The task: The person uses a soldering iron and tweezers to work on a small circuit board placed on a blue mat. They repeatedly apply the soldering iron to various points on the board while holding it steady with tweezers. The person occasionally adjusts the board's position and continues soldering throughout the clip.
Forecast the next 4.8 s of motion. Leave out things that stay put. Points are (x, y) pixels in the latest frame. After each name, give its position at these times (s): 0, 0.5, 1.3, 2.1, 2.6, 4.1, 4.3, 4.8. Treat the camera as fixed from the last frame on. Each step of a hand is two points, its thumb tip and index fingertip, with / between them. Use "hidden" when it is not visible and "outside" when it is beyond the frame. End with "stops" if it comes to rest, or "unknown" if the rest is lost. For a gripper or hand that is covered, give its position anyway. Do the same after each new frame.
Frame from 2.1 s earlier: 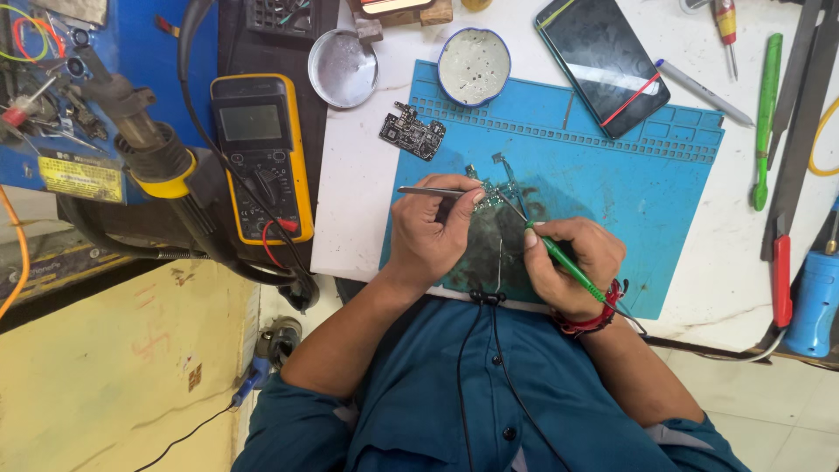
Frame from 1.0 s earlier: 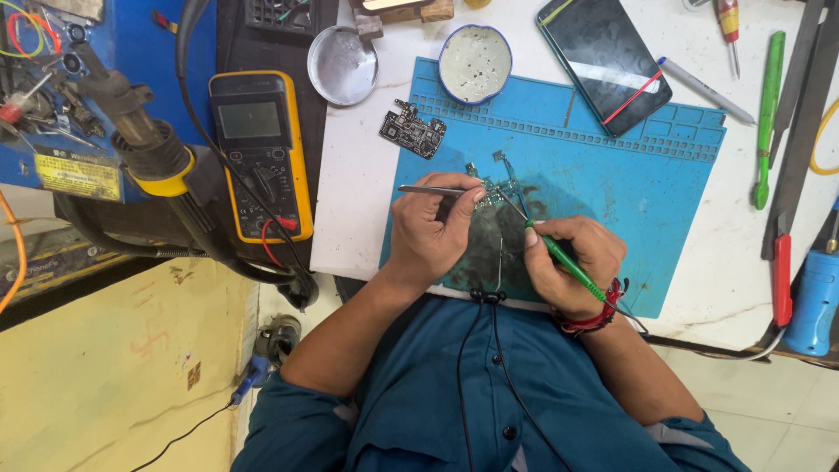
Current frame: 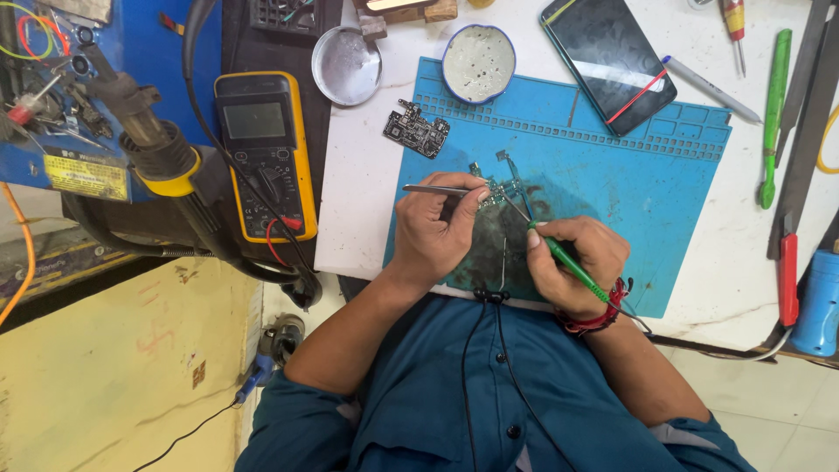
green soldering iron: (560, 253) (559, 253) (570, 242) hidden hidden (691, 208) (625, 206) (608, 224)
metal tweezers: (444, 191) (444, 192) (441, 186) (438, 198) (425, 202) (409, 196) (418, 167) (482, 108)
left hand: (483, 190)/(478, 185) (482, 191)/(477, 185) (482, 189)/(477, 184) (482, 206)/(476, 197) (475, 205)/(473, 196) (450, 194)/(449, 178) (467, 174)/(464, 160) (515, 138)/(512, 134)
right hand: (533, 232)/(542, 230) (535, 229)/(543, 229) (547, 219)/(548, 205) outside outside (663, 188)/(668, 168) (617, 195)/(617, 184) (583, 210)/(596, 206)

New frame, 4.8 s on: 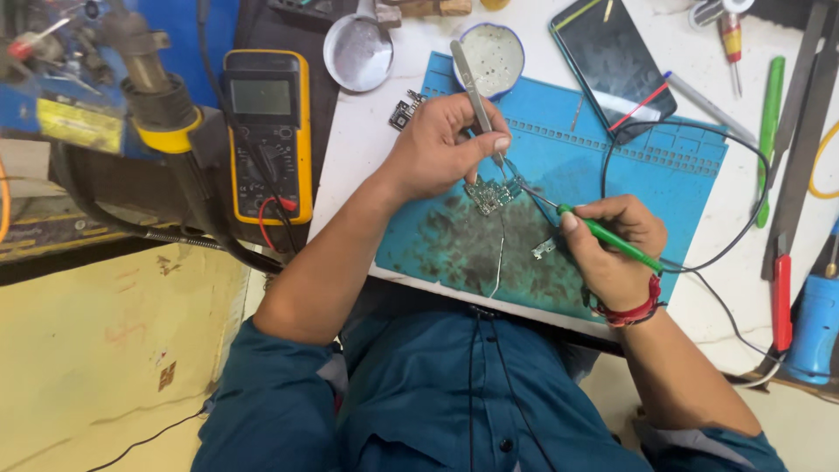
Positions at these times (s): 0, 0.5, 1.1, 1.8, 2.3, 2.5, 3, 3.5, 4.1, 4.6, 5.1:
metal tweezers: (478, 108) (494, 114) stops
left hand: (508, 137)/(506, 134) (512, 150)/(508, 149) stops
right hand: (570, 214)/(583, 211) (565, 218)/(577, 219) (564, 220)/(575, 218) (564, 220)/(574, 217) (562, 222)/(572, 219) (564, 221)/(574, 218) (564, 221)/(576, 219) (564, 222)/(575, 220) stops

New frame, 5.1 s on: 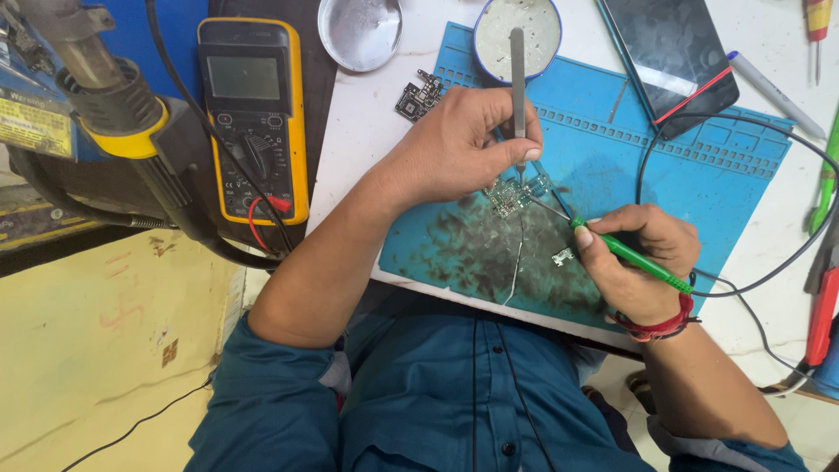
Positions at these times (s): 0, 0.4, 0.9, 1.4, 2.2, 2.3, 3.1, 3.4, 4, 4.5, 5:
green soldering iron: (611, 244) (610, 244) (612, 246) (613, 245) (619, 248) (618, 255) (627, 215) (596, 207) (608, 233) (625, 250) (614, 252)
metal tweezers: (518, 102) (519, 102) (518, 102) (518, 101) (511, 110) (507, 117) (435, 209) (454, 210) (444, 221) (456, 220) (452, 218)
left hand: (537, 148)/(531, 146) (535, 148)/(529, 147) (536, 148)/(532, 145) (535, 147)/(529, 145) (534, 157)/(529, 149) (534, 158)/(529, 150) (487, 206)/(480, 195) (501, 208)/(491, 192) (494, 219)/(490, 200) (497, 220)/(500, 205) (497, 215)/(497, 204)
right hand: (583, 230)/(595, 227) (583, 228)/(594, 228) (585, 232)/(596, 229) (586, 232)/(596, 231) (589, 231)/(603, 235) (590, 236)/(602, 239) (595, 221)/(602, 194) (577, 218)/(574, 188) (587, 239)/(586, 215) (602, 238)/(599, 215) (582, 241)/(597, 235)

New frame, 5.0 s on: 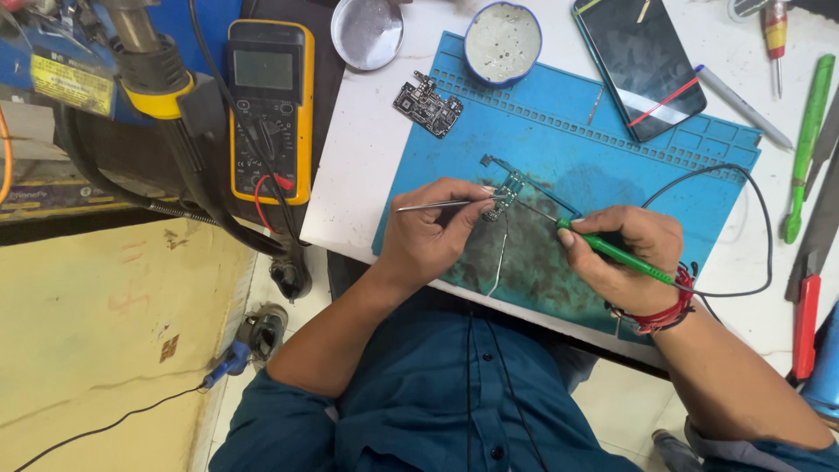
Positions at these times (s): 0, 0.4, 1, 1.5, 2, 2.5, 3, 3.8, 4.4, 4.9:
green soldering iron: (596, 244) (595, 246) (600, 236) (597, 246) (594, 248) (593, 247) (592, 247) (599, 232) (590, 214) (596, 224)
green circuit board with long arm: (506, 193) (506, 195) (503, 191) (508, 194) (508, 194) (508, 194) (508, 194) (508, 194) (522, 204) (528, 197)
right hand: (567, 233)/(581, 227) (566, 237)/(581, 231) (574, 230)/(583, 224) (567, 236)/(578, 231) (565, 239)/(577, 232) (562, 240)/(576, 233) (562, 240)/(575, 233) (572, 230)/(572, 209) (554, 215)/(571, 196) (566, 225)/(578, 196)

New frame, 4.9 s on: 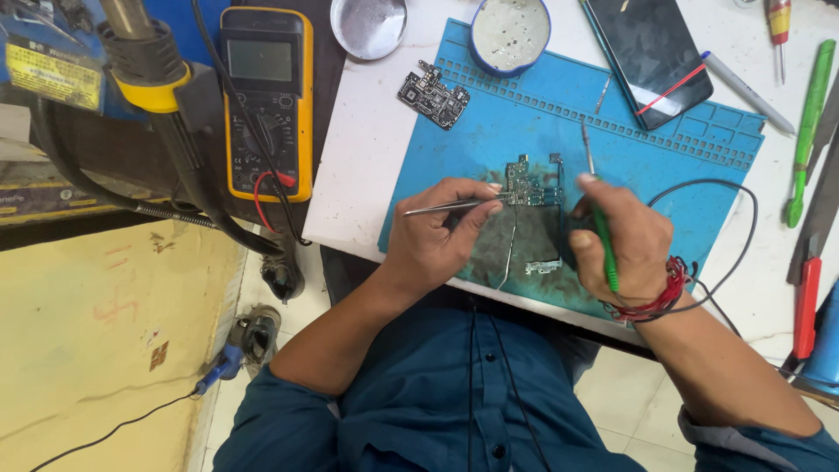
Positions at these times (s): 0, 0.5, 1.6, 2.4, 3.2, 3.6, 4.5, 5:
green soldering iron: (599, 216) (610, 240) (605, 243) (593, 264) stops
right hand: (568, 218)/(581, 188) (581, 225)/(599, 223) (572, 228)/(591, 226) (558, 244)/(577, 237) (554, 243)/(568, 236) stops

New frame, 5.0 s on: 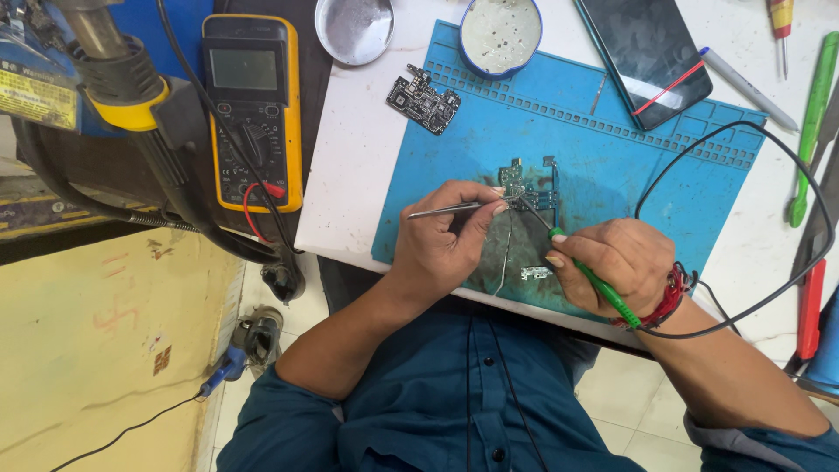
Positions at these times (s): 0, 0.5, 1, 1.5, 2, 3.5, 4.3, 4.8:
right hand: (549, 248)/(563, 243) (555, 243)/(570, 237) (548, 243)/(564, 232) (548, 242)/(564, 233) (548, 241)/(562, 232) (547, 244)/(560, 233) (545, 245)/(559, 235) (560, 238)/(572, 228)

